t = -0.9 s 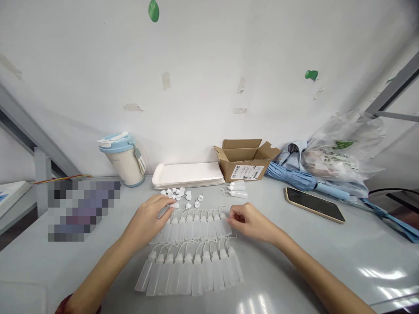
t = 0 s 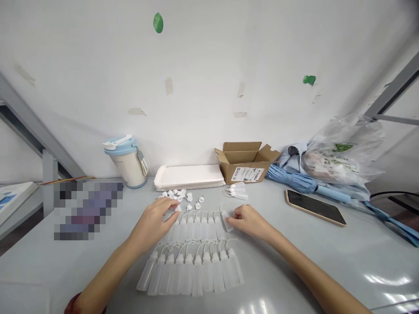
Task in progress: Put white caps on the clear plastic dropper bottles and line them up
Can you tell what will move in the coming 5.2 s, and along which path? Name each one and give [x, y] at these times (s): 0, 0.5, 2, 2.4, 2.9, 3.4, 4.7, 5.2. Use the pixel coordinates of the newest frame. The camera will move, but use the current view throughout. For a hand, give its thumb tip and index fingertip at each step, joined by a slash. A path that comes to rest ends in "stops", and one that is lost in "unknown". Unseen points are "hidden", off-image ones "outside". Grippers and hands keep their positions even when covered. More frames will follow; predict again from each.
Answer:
clear plastic dropper bottle: [227, 222] [229, 219] [216, 230] [216, 232] [218, 232] [216, 225] stops
small white cap: [177, 208] [181, 210] [204, 226] [203, 228] [203, 230] [201, 226] [204, 230] [204, 230]
left hand: [178, 210]/[180, 207] [181, 211]/[183, 208] [202, 227]/[206, 227] [205, 226]/[206, 239] [207, 233]/[209, 234] [205, 232]/[207, 230] [205, 232]/[200, 252] [204, 228]/[201, 251]
right hand: [229, 220]/[240, 227] [230, 220]/[239, 227] [218, 217]/[221, 245] [218, 218]/[210, 233] [219, 217]/[215, 230] [218, 225]/[212, 228] [219, 228]/[215, 231] [220, 221]/[219, 233]

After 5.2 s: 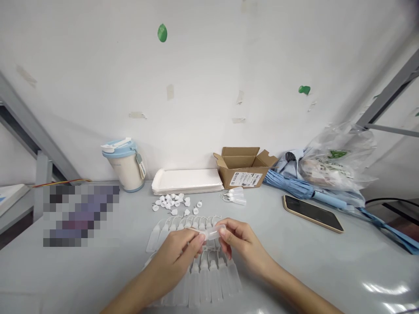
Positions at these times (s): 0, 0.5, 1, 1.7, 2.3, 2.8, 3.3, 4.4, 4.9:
clear plastic dropper bottle: [215, 233] [215, 235] [213, 236] [214, 238] [212, 241] [213, 242] [237, 205] [239, 202] [240, 202]
small white cap: [202, 235] [201, 235] [202, 238] [200, 238] [201, 241] [203, 244] [227, 205] [230, 203] [234, 202]
left hand: [202, 233]/[199, 258] [202, 231]/[197, 256] [201, 242]/[208, 239] [203, 232]/[200, 256] [205, 240]/[193, 261] [205, 247]/[196, 265] [174, 211]/[179, 212] [181, 214]/[178, 224] [181, 211]/[180, 219]
right hand: [219, 227]/[217, 239] [217, 236]/[212, 236] [218, 230]/[221, 244] [218, 241]/[212, 233] [218, 237]/[221, 251] [215, 232]/[226, 250] [231, 202]/[233, 211] [240, 203]/[236, 198] [245, 204]/[241, 198]

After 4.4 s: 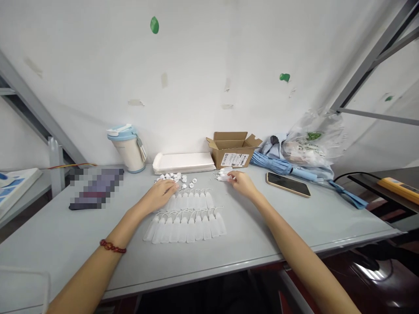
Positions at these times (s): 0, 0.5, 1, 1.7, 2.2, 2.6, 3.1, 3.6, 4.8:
clear plastic dropper bottle: [209, 201] [209, 201] [210, 201] [213, 189] [200, 194] [203, 194] [205, 194] [206, 194] [204, 191]
small white cap: [184, 186] [184, 186] [184, 186] [183, 186] [192, 190] [194, 193] stops
left hand: [179, 185]/[177, 195] [178, 183]/[178, 191] [175, 179]/[173, 179] [183, 183]/[182, 183] [193, 186]/[196, 188] [195, 191]/[197, 196] [197, 193]/[198, 193] [198, 196]/[199, 198] [198, 191]/[197, 200]
right hand: [230, 180]/[227, 176] [234, 181]/[231, 176] [212, 197]/[214, 201] [213, 192]/[219, 196] [205, 193]/[206, 202] [206, 188]/[205, 190] [208, 186]/[207, 190] [209, 185]/[208, 191] [208, 189]/[205, 187]

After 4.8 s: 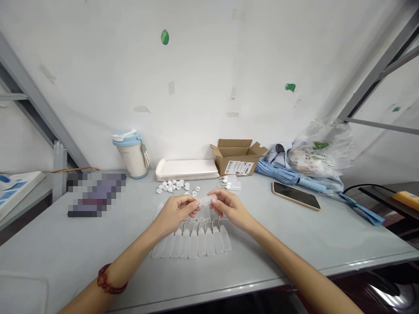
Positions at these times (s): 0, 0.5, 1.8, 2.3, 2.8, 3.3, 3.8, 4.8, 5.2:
clear plastic dropper bottle: [208, 201] [209, 201] [209, 202] [208, 203] [208, 204] [208, 204] [209, 207] [235, 182] [234, 183]
small white cap: [198, 204] [199, 203] [199, 202] [200, 205] [201, 205] [202, 206] [203, 208] [228, 182] [227, 184]
left hand: [202, 201]/[201, 210] [201, 200]/[200, 213] [201, 198]/[202, 215] [203, 206]/[201, 221] [201, 199]/[196, 217] [203, 203]/[200, 220] [203, 206]/[195, 222] [160, 188]/[163, 188] [184, 196]/[191, 197]
right hand: [212, 199]/[209, 197] [213, 199]/[210, 199] [211, 202]/[208, 201] [212, 200]/[211, 208] [212, 199]/[211, 206] [212, 201]/[211, 208] [211, 201]/[213, 211] [234, 180]/[232, 177] [235, 181]/[237, 180]

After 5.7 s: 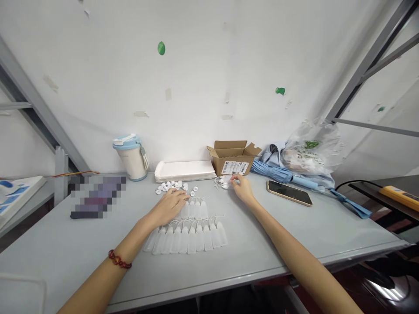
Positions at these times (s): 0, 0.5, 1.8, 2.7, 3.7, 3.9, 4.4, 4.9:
clear plastic dropper bottle: [204, 209] [204, 209] [206, 210] [213, 194] [205, 206] stops
small white cap: hidden hidden [189, 193] [190, 190] [196, 202] [196, 203] [198, 204] [200, 206]
left hand: [184, 198]/[192, 198] [182, 198]/[190, 193] [187, 195]/[192, 194] [193, 190]/[190, 191] [199, 201]/[199, 209] [199, 203]/[199, 210] [201, 202]/[198, 214] [203, 206]/[197, 216]
right hand: [232, 180]/[232, 181] [227, 182]/[225, 180] [205, 207]/[204, 215] [209, 199]/[207, 197] [210, 209]/[210, 208] [209, 208]/[209, 208] [210, 204]/[210, 203] [208, 203]/[209, 203]

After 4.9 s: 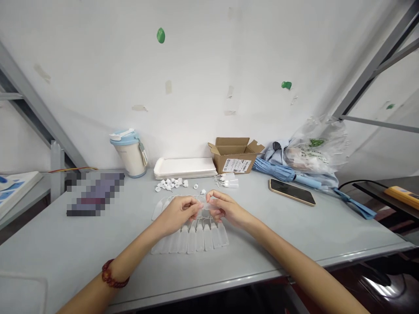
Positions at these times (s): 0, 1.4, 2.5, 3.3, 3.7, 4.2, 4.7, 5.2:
clear plastic dropper bottle: [209, 205] [209, 206] [210, 201] [208, 202] [208, 203] [230, 180] stops
small white cap: [200, 205] [201, 207] [201, 201] [201, 204] [201, 205] [223, 178] stops
left hand: [204, 205]/[197, 215] [204, 206]/[196, 221] [202, 201]/[197, 213] [204, 204]/[197, 220] [201, 209]/[199, 214] [174, 188]/[175, 191] [155, 190]/[161, 188] [158, 191]/[164, 189]
right hand: [209, 202]/[210, 202] [209, 199]/[211, 204] [211, 201]/[206, 202] [214, 198]/[207, 202] [211, 195]/[211, 206] [228, 178]/[224, 181] [234, 173]/[232, 169] [236, 174]/[232, 167]

